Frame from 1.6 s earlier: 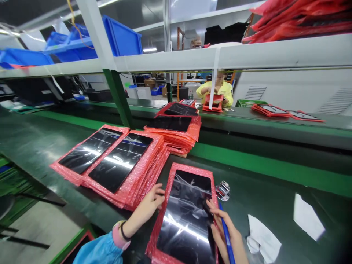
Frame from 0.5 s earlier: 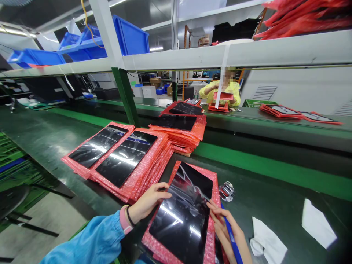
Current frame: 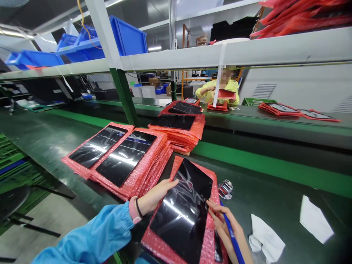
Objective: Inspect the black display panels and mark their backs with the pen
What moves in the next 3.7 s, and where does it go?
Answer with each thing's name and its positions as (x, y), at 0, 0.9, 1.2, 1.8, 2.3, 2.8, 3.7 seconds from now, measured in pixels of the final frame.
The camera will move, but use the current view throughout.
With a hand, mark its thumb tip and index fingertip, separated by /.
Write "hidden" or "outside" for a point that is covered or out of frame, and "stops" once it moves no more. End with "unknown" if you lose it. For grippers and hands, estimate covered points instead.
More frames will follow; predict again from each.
blue pen: (232, 235) (233, 230) (245, 237) (235, 235) (231, 232) (256, 234) (344, 242)
black display panel: (181, 211) (125, 155) (128, 152) stops
red bubble-wrap sleeve: (180, 213) (126, 157) (129, 155) stops
black display panel: hidden (192, 211) (192, 211) (192, 209) (192, 209) (197, 210) (213, 181)
left hand: (181, 180)/(183, 186) (121, 144)/(126, 136) (129, 141)/(129, 129) (174, 201)/(174, 192) (174, 194)/(172, 185) (191, 199)/(187, 181) (200, 159)/(197, 145)
right hand: (213, 216)/(213, 210) (216, 216)/(214, 211) (233, 212)/(217, 202) (208, 218)/(219, 235) (206, 218)/(218, 233) (223, 210)/(224, 219) (258, 196)/(251, 198)

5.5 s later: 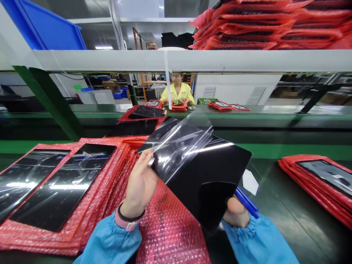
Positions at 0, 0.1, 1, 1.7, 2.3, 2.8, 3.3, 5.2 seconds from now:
blue pen: hidden (235, 203) (247, 212) (237, 221) (218, 214) (260, 210) (249, 185) (238, 175)
black display panel: (195, 172) (189, 171) (161, 175) (170, 194) (171, 192) (183, 201) (196, 196) (191, 201)
left hand: (151, 151)/(151, 151) (144, 152)/(145, 151) (119, 153)/(117, 157) (133, 168)/(142, 172) (132, 179)/(144, 183) (150, 198)/(164, 204) (172, 220)/(142, 177) (153, 166)/(156, 145)

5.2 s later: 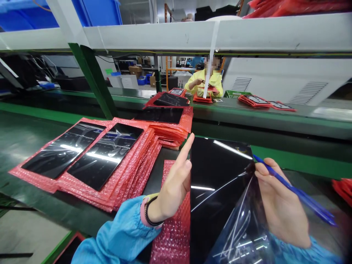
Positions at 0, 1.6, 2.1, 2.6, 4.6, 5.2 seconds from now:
blue pen: (291, 188) hidden (314, 193) (323, 201) hidden hidden
black display panel: (225, 202) hidden (242, 201) (244, 202) (183, 221) (130, 134)
red bubble-wrap sleeve: (176, 220) (176, 220) (176, 220) (176, 220) (183, 219) (136, 139)
left hand: (190, 157)/(192, 135) (221, 220)/(203, 145) (205, 182)/(204, 142) (205, 181)/(203, 142) (178, 198)/(173, 178) (120, 115)/(119, 110)

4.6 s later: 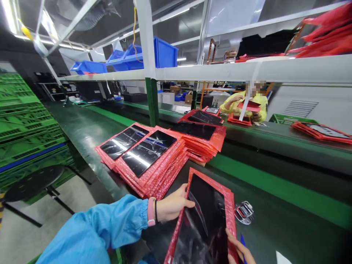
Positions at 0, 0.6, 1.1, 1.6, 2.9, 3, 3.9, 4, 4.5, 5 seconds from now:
blue pen: hidden hidden (254, 261) outside (257, 259) (257, 260) outside outside outside outside
black display panel: (203, 224) (169, 140) (184, 136) (200, 131) (195, 129) stops
red bubble-wrap sleeve: (205, 220) (174, 145) (187, 139) (201, 133) (195, 130) stops
black display panel: hidden (205, 225) (205, 225) (205, 225) (209, 225) (210, 224) (234, 193) (235, 190) (234, 174) (236, 160)
left hand: (198, 210)/(197, 190) (164, 125)/(165, 121) unknown

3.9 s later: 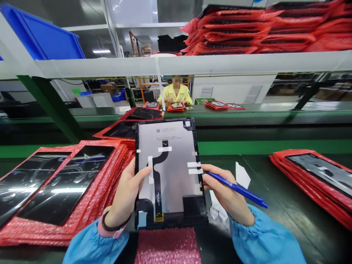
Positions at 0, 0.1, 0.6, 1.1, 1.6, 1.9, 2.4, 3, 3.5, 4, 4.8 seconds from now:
blue pen: (235, 188) (237, 183) (236, 174) (218, 168) (226, 174) (215, 179) (182, 199) (173, 198) (220, 167) (219, 170) (219, 179)
black display panel: (169, 173) (169, 170) (166, 158) (166, 145) (167, 156) (167, 156) (168, 157) (167, 155) (187, 157) (185, 162) (183, 165)
left hand: (153, 164)/(150, 152) (152, 160)/(149, 147) (149, 152)/(145, 140) (154, 157)/(153, 163) (152, 150)/(154, 146) (153, 151)/(154, 146) (147, 151)/(150, 148) (151, 151)/(153, 147) (160, 168)/(170, 159) (182, 203)/(184, 186) (140, 146)/(141, 145)
right hand: (201, 173)/(195, 169) (199, 169)/(196, 170) (197, 153)/(189, 154) (194, 154)/(197, 143) (207, 164)/(207, 146) (192, 170)/(192, 156) (168, 208)/(158, 212) (165, 202)/(161, 207) (214, 156)/(184, 152) (207, 167)/(194, 164) (200, 176)/(190, 172)

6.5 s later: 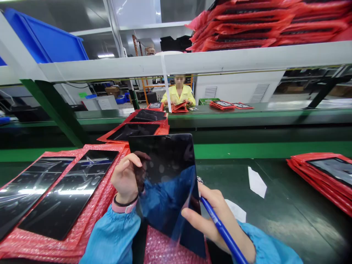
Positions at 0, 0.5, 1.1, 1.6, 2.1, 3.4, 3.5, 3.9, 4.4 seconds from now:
blue pen: (221, 229) (204, 220) (238, 233) (277, 224) (271, 194) (228, 165) (226, 164) (226, 163) (230, 164)
black display panel: (168, 191) (167, 191) (167, 186) (190, 190) (211, 195) (197, 206) (196, 210) (195, 213) (196, 213)
left hand: (129, 161)/(137, 167) (130, 166)/(137, 171) (144, 184)/(144, 184) (164, 197)/(175, 200) (193, 227)/(148, 208) (187, 204)/(174, 167) (175, 188)/(172, 165) (166, 170)/(166, 157) (163, 162)/(165, 155)
right hand: (181, 210)/(179, 201) (176, 217)/(183, 180) (195, 215)/(195, 230) (228, 199)/(249, 226) (234, 173)/(256, 170) (207, 162)/(213, 156) (205, 164)/(211, 156) (205, 167)/(208, 157) (208, 169)/(211, 156)

